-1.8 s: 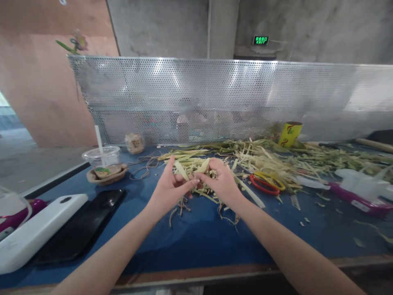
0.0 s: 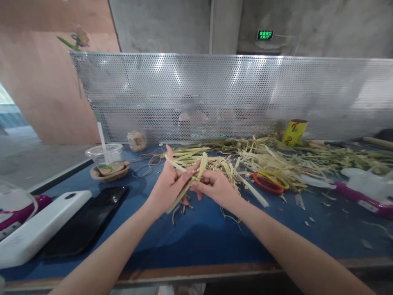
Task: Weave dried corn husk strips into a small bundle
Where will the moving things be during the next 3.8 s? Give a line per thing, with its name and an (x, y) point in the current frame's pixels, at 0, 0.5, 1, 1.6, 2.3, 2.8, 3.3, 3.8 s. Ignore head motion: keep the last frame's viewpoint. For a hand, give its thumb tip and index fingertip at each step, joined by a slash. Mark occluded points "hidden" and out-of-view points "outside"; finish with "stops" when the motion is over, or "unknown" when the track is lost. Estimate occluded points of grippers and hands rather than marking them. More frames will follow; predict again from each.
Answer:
left hand: (196, 172)/(164, 150) (195, 170)/(169, 143) (199, 184)/(164, 146) (196, 191)/(173, 158) unknown
right hand: (190, 183)/(195, 188) (193, 180)/(195, 184) (197, 174)/(195, 175) (197, 171)/(196, 173) (197, 174)/(195, 157) (200, 181)/(194, 159) (200, 170)/(203, 175) (204, 164)/(204, 171)

